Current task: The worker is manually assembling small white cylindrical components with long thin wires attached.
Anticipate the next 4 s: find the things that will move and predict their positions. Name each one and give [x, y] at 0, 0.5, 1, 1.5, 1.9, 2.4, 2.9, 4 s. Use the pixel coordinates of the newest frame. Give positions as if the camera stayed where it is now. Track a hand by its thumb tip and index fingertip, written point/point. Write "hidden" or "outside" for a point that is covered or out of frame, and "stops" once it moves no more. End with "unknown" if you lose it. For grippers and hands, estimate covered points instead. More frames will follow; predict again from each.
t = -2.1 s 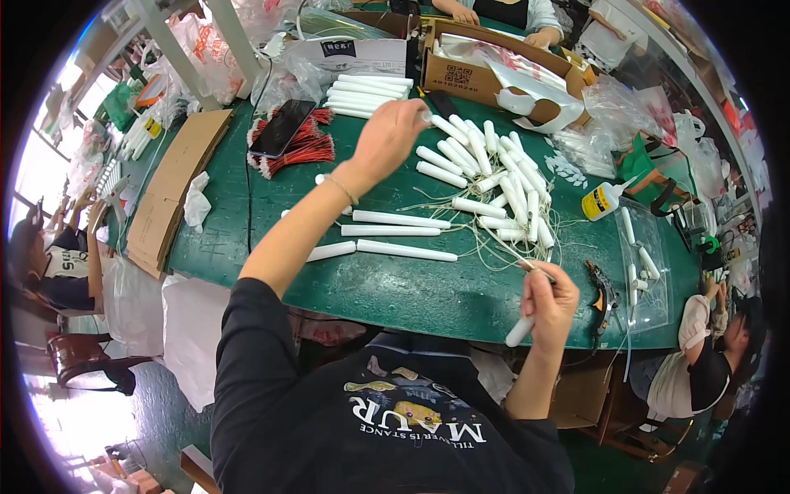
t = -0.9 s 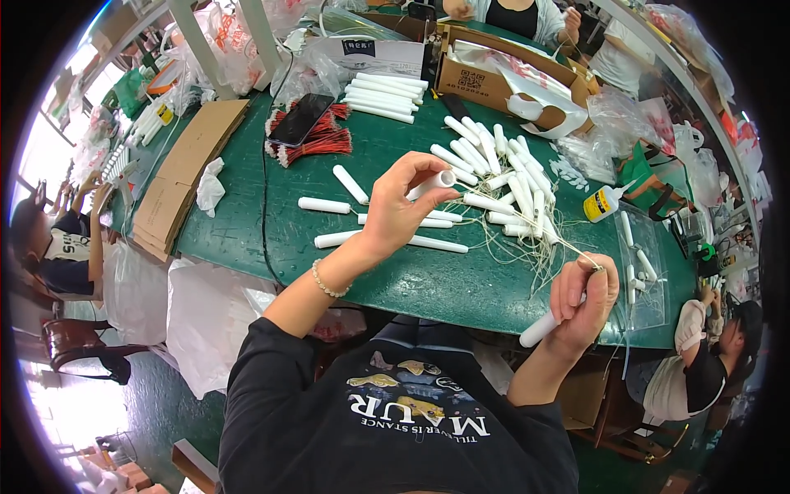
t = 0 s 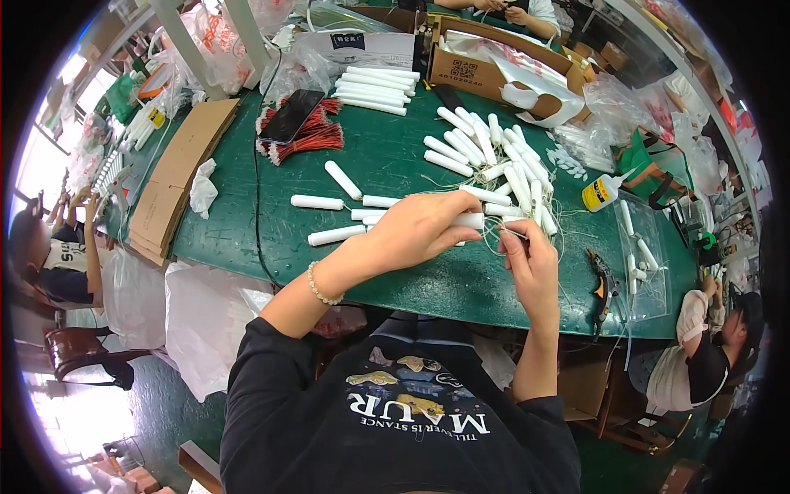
long white tube: [434, 221] [433, 227] [431, 233] [431, 239] [468, 203] [309, 243] [415, 235] [404, 229]
short white tube with wire: hidden hidden hidden hidden [500, 290] [327, 258] [355, 252] [337, 229]
short white tube with wire: [485, 195] [485, 195] [485, 195] [485, 195] [485, 195] [485, 195] [485, 195] [655, 196]
long white tube: [417, 237] [417, 237] [417, 237] [417, 237] [417, 237] [417, 237] [417, 237] [434, 251]
left hand: [475, 236]/[477, 212] [472, 241]/[469, 217] [470, 254]/[470, 228] [470, 263]/[471, 238] [402, 194]/[408, 209] [249, 151]/[330, 123] [509, 268]/[508, 260] [396, 239]/[410, 203]
right hand: [506, 234]/[504, 230] [503, 242]/[505, 231] [495, 244]/[488, 223] [484, 246]/[476, 224] [521, 234]/[500, 221] [367, 273]/[356, 255] [557, 249]/[554, 237] [626, 181]/[621, 173]

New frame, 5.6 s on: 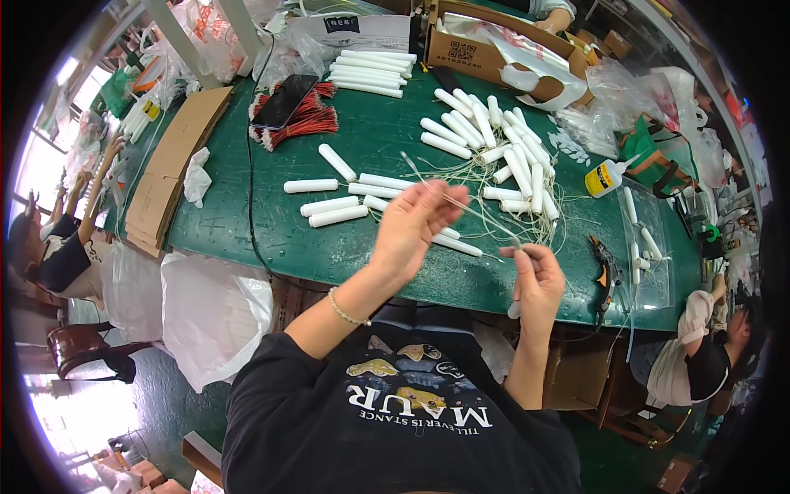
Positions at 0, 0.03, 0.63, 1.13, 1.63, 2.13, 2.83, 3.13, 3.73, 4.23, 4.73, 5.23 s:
long white tube: hidden hidden hidden [371, 78] [427, 139] [417, 203] [415, 229] [418, 245] [411, 243] [408, 253] [405, 253] [399, 253]
short white tube with wire: [517, 303] [519, 302] [523, 298] [528, 282] [574, 262] [573, 272] [561, 266] [557, 263] [558, 267] hidden hidden hidden
left hand: [441, 191]/[454, 193] [434, 185]/[447, 186] [432, 139]/[441, 133] [393, 92]/[394, 86] [437, 154]/[432, 128] [433, 211]/[432, 185] [436, 237]/[443, 210] [440, 253]/[453, 232] [432, 242]/[446, 227] [447, 258]/[446, 244] [443, 258]/[442, 239] [445, 264]/[442, 245]
right hand: [520, 253]/[517, 245] [523, 252]/[521, 245] [538, 248]/[537, 238] [549, 234]/[548, 221] [625, 220]/[628, 202] [627, 224]/[629, 203] [609, 216]/[610, 197] [606, 213]/[606, 191] [594, 216]/[593, 197] [493, 252]/[489, 239] [489, 252]/[483, 241] [476, 256]/[471, 230]

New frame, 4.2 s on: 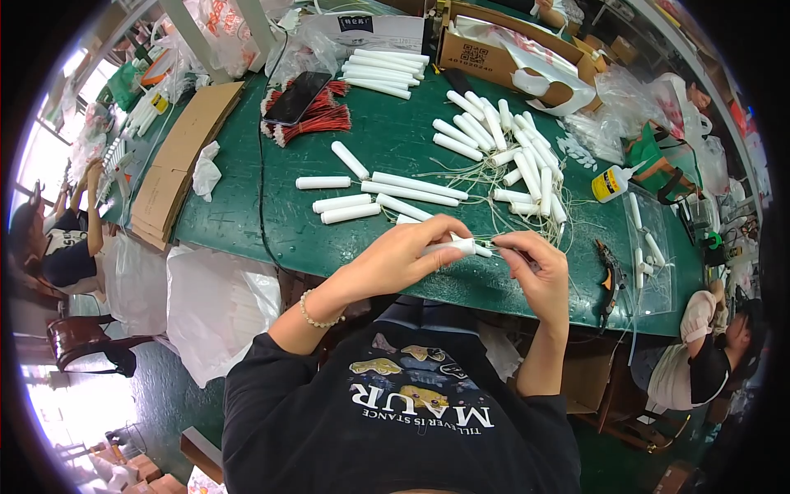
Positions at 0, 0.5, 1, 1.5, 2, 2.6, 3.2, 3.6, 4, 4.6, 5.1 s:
long white tube: [418, 214] [418, 214] [418, 214] [418, 214] [418, 214] [418, 214] [430, 214] [420, 201] [449, 206] stops
short white tube with wire: [342, 203] [342, 203] [342, 203] [342, 203] [342, 203] [342, 203] [341, 203] [347, 189] [340, 187] [342, 197] [342, 197]
long white tube: [427, 251] [424, 252] [417, 252] [417, 246] [418, 212] [425, 239] [444, 229] [438, 210] [435, 219] stops
short white tube with wire: hidden hidden hidden hidden [473, 306] [356, 244] [347, 216] [349, 199] [346, 201] [333, 211] [333, 211]
short white tube with wire: [322, 183] [322, 183] [322, 183] [322, 183] [322, 183] [322, 183] [322, 183] [324, 179] [326, 175] [340, 173] [340, 173]
long white tube: [446, 236] [446, 236] [446, 236] [446, 236] [446, 236] [446, 236] [437, 237] [422, 219] [432, 221] [429, 198] [429, 198]
left hand: [461, 258]/[459, 244] [456, 258]/[455, 239] [458, 263]/[455, 245] [459, 266]/[464, 242] [347, 152]/[377, 149] [502, 245]/[511, 238] [415, 255]/[437, 199] [353, 222]/[366, 160] [404, 232]/[416, 171] [417, 224]/[419, 173] [416, 226]/[417, 175]
right hand: [504, 253]/[501, 240] [500, 253]/[495, 242] [488, 257]/[483, 231] [476, 265]/[479, 230] [478, 242]/[467, 227] [507, 238]/[506, 219] [478, 240]/[493, 208] [448, 222]/[454, 182] [469, 186]/[478, 173] [495, 167]/[504, 164] [496, 181]/[507, 176]

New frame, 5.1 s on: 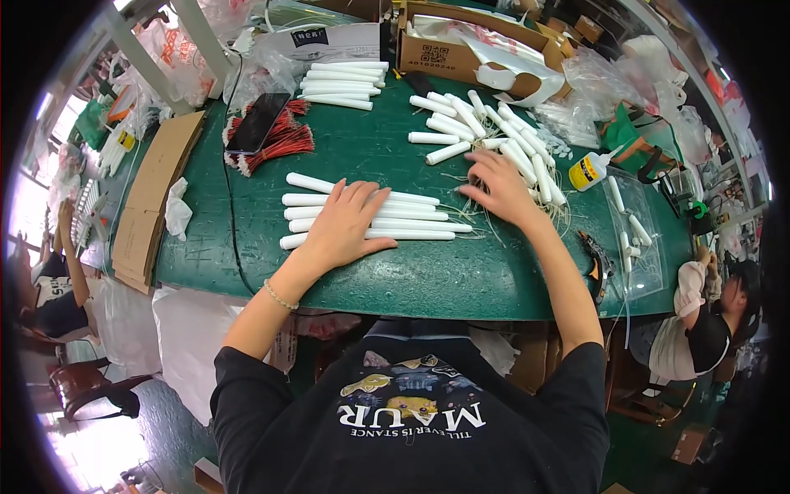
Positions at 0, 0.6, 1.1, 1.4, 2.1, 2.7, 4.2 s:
short white tube with wire: hidden hidden [573, 51] [622, 116] [486, 308] [496, 319] [534, 316]
left hand: [392, 242]/[386, 191] [394, 241]/[386, 188] [392, 241]/[387, 189] [396, 241]/[389, 188] [458, 231]/[470, 239] [396, 186]/[414, 190] [403, 191]/[399, 163]
right hand: [470, 185]/[481, 178] [483, 133]/[492, 127] [539, 69]/[543, 70] [597, 95]/[597, 90] [524, 359]/[477, 259] [489, 275]/[478, 272] [598, 255]/[580, 231]

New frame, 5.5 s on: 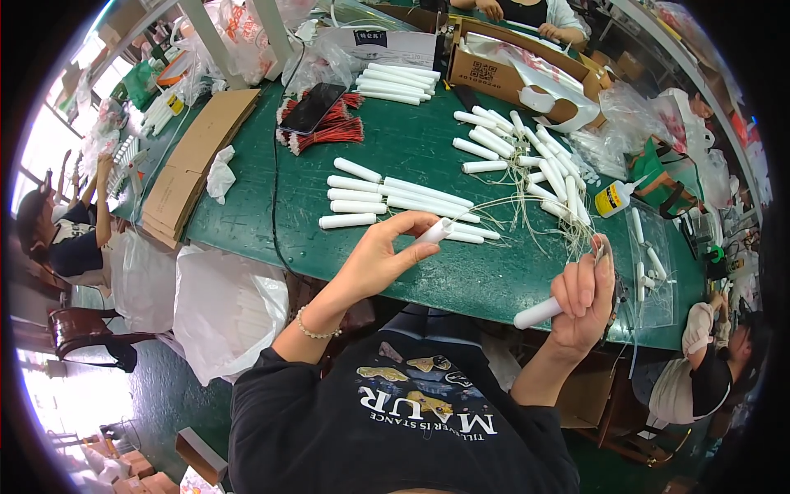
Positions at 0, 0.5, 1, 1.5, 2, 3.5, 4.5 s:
long white tube: [428, 236] [424, 236] [420, 237] [443, 262] [440, 260] [439, 244] [430, 223]
short white tube with wire: [539, 312] [538, 308] [545, 300] hidden hidden [342, 240] hidden
left hand: [436, 249]/[439, 225] [433, 251]/[436, 226] [432, 249]/[438, 224] [459, 270]/[464, 258] [463, 285]/[466, 264] [485, 250]/[490, 243] [390, 223]/[414, 214]
right hand: [609, 257]/[594, 231] [605, 251]/[589, 225] [568, 254]/[554, 237] [508, 273]/[496, 260] [494, 283]/[484, 248] [443, 311]/[434, 303] [587, 166]/[592, 169]

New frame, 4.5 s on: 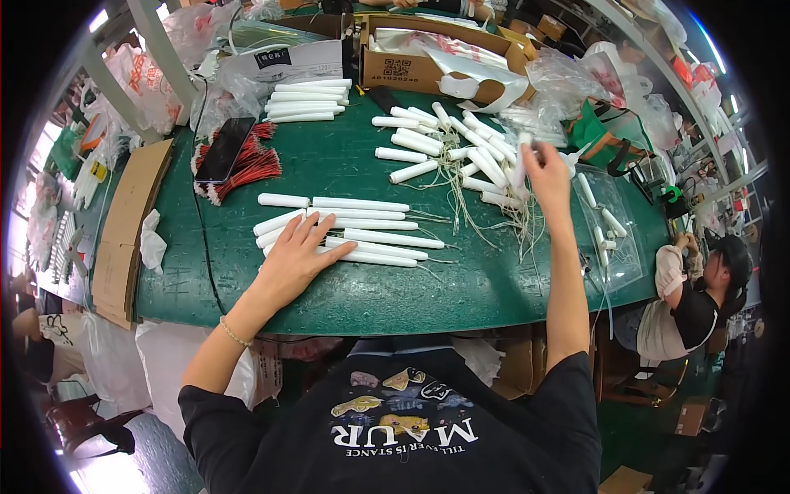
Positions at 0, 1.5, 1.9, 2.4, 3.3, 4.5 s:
short white tube with wire: [286, 245] [283, 262] stops
short white tube with wire: [522, 163] [465, 315] [463, 322] [469, 322] [474, 326] [496, 299]
left hand: [328, 260]/[350, 245] [447, 257]/[457, 255] [426, 239]/[439, 241] [363, 194]/[377, 192] [340, 181]/[355, 177] [327, 115]/[329, 107]
right hand: [525, 149]/[532, 150] [453, 278]/[445, 261] [452, 271]/[442, 260] [456, 286]/[446, 272] [461, 282]/[453, 280] [507, 247]/[496, 234]

